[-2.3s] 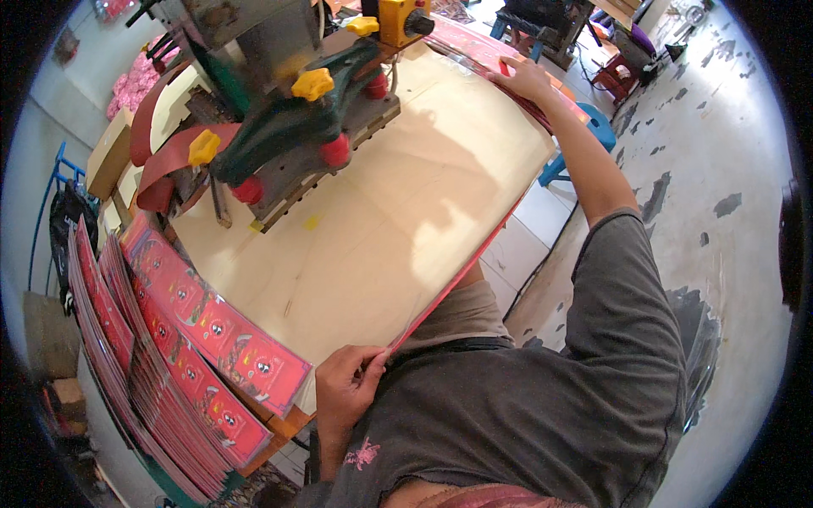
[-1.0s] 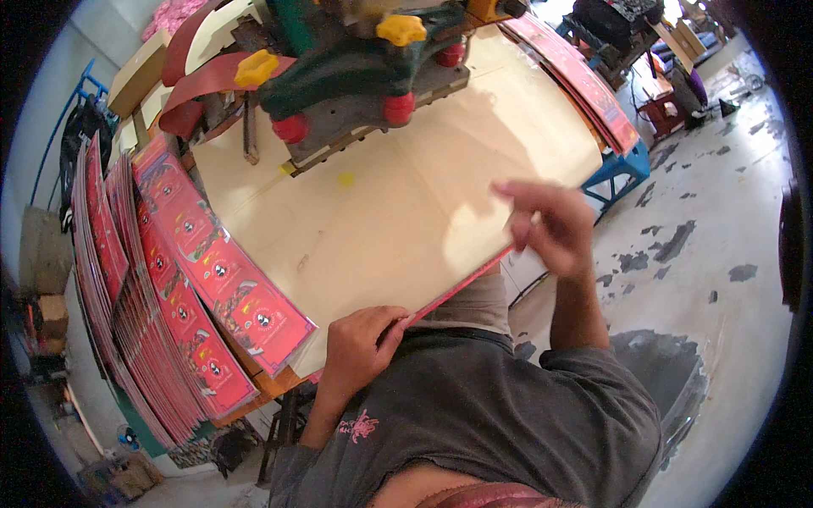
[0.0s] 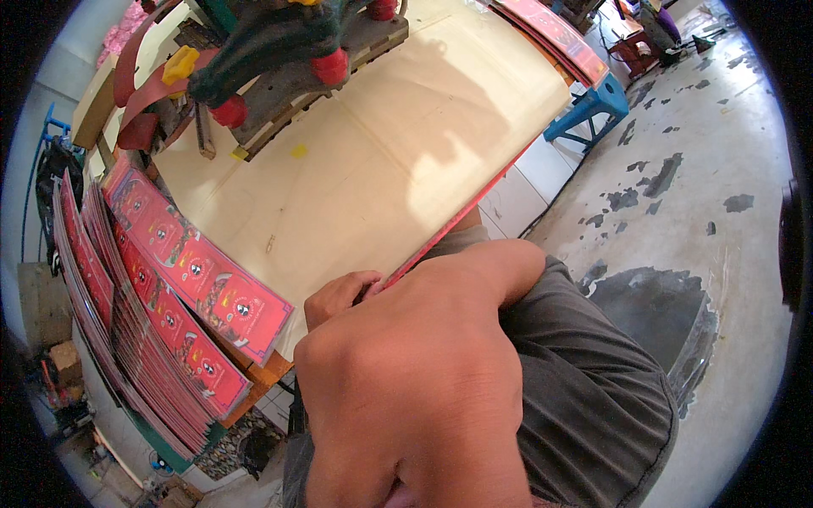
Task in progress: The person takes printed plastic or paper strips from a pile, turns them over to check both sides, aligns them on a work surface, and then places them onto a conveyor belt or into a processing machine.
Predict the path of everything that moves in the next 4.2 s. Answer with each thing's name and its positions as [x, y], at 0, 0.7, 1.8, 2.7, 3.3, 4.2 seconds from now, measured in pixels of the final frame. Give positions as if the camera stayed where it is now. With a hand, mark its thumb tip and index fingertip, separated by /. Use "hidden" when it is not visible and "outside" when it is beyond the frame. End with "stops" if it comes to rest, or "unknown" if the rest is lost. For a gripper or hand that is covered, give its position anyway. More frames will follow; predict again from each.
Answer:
red printed strip in clear sleeve: [185, 257] [185, 257] [173, 273] [160, 367] [257, 265] [213, 282]
left hand: [384, 284]/[377, 277] [397, 287]/[390, 273] [408, 276]/[407, 262] [300, 283]/[342, 274] [304, 282]/[298, 246] [237, 293]/[232, 268]
right hand: [466, 502]/outside [305, 358]/[266, 346] [275, 338]/[233, 326] [332, 432]/[301, 431] [460, 356]/[434, 327] [361, 268]/[345, 281]

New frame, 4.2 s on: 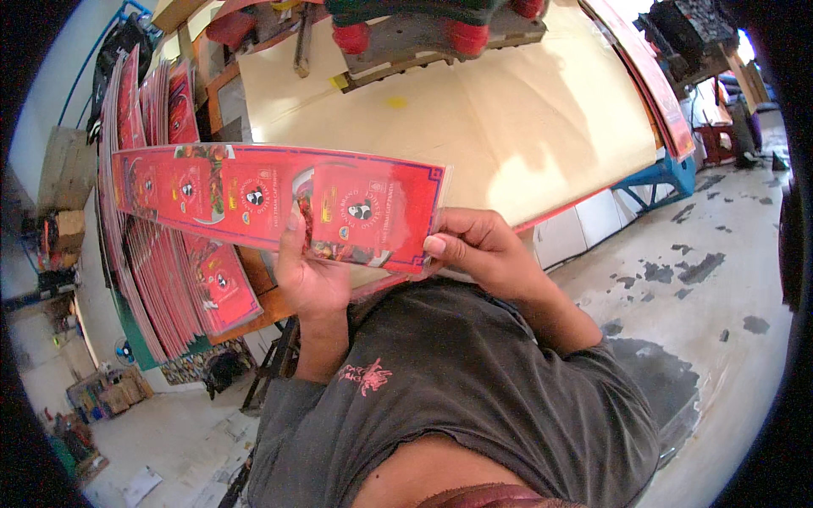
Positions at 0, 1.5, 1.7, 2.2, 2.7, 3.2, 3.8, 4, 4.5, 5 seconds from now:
red printed strip in clear sleeve: [269, 197] [237, 209] [240, 208] [243, 199] [249, 191] [243, 191] [247, 196] [248, 194] [247, 194] [258, 190]
left hand: [287, 216]/[289, 189] [297, 213]/[309, 185] [295, 214]/[302, 187] [297, 205]/[298, 183] [329, 203]/[311, 182] [356, 216]/[343, 192] [351, 222]/[343, 201] [354, 219]/[347, 198] [360, 217]/[359, 195] [377, 215]/[381, 203]
right hand: [430, 238]/[405, 244] [402, 265]/[382, 252] [394, 265]/[374, 251] [398, 258]/[380, 252] [410, 227]/[396, 234] [401, 233]/[385, 232] [402, 236]/[388, 237] [402, 232]/[392, 238] [397, 227]/[388, 232] [406, 230]/[403, 242]

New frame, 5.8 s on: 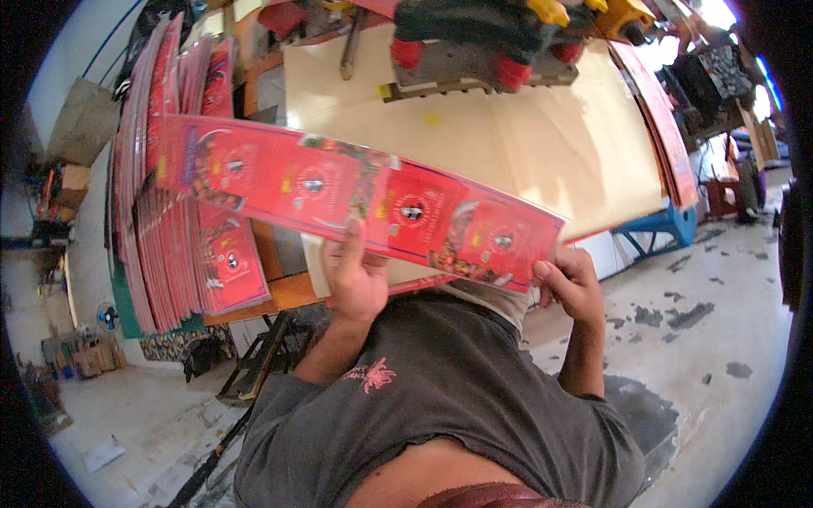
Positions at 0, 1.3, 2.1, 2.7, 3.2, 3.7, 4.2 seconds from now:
red printed strip in clear sleeve: [360, 197] [337, 134] [451, 210] [512, 256] [539, 247] [534, 234] [530, 229]
left hand: [351, 221]/[356, 197] [384, 222]/[387, 196] [502, 311]/[494, 296] [470, 242]/[478, 224] [437, 252]/[450, 226] [435, 255]/[452, 225] unknown
right hand: [540, 265]/[542, 283] [539, 266]/[543, 287] [532, 337]/[544, 289] [546, 261]/[545, 217] [564, 242]/[565, 214] [562, 226]/[563, 201] [558, 225]/[560, 198]

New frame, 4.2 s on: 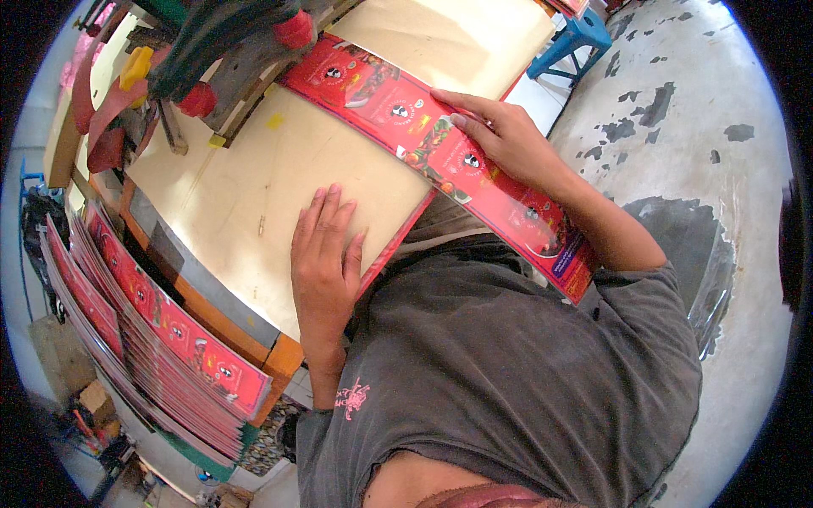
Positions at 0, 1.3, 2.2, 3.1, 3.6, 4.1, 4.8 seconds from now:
red printed strip in clear sleeve: [436, 142] [434, 144] [430, 143] [433, 145] [434, 144] [428, 145] [426, 159]
right hand: [459, 118]/[442, 92] [457, 119]/[442, 95] [453, 122]/[439, 98] [456, 122]/[439, 97] [457, 129]/[444, 98] [348, 128]/[326, 83] [339, 121]/[318, 80]

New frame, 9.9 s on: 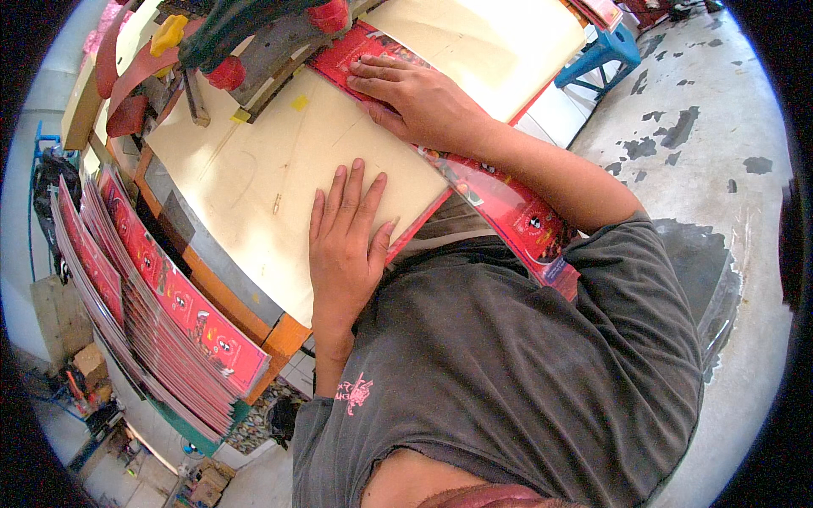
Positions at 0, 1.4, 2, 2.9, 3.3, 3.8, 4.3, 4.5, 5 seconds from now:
red printed strip in clear sleeve: [456, 159] [456, 156] [473, 143] [426, 155] [436, 165] stops
left hand: [391, 221]/[382, 174] [389, 222]/[382, 173] [393, 221]/[383, 173] [336, 203]/[316, 202] [320, 208]/[320, 217] [315, 219]/[327, 226] [322, 238]/[334, 239] [327, 242]/[335, 243] [331, 244]/[340, 251]
right hand: [368, 105]/[355, 79] [370, 106]/[354, 79] [397, 111]/[367, 89] [391, 150]/[370, 93] [395, 166]/[361, 122] [389, 165]/[357, 131] [385, 158]/[359, 129] stops

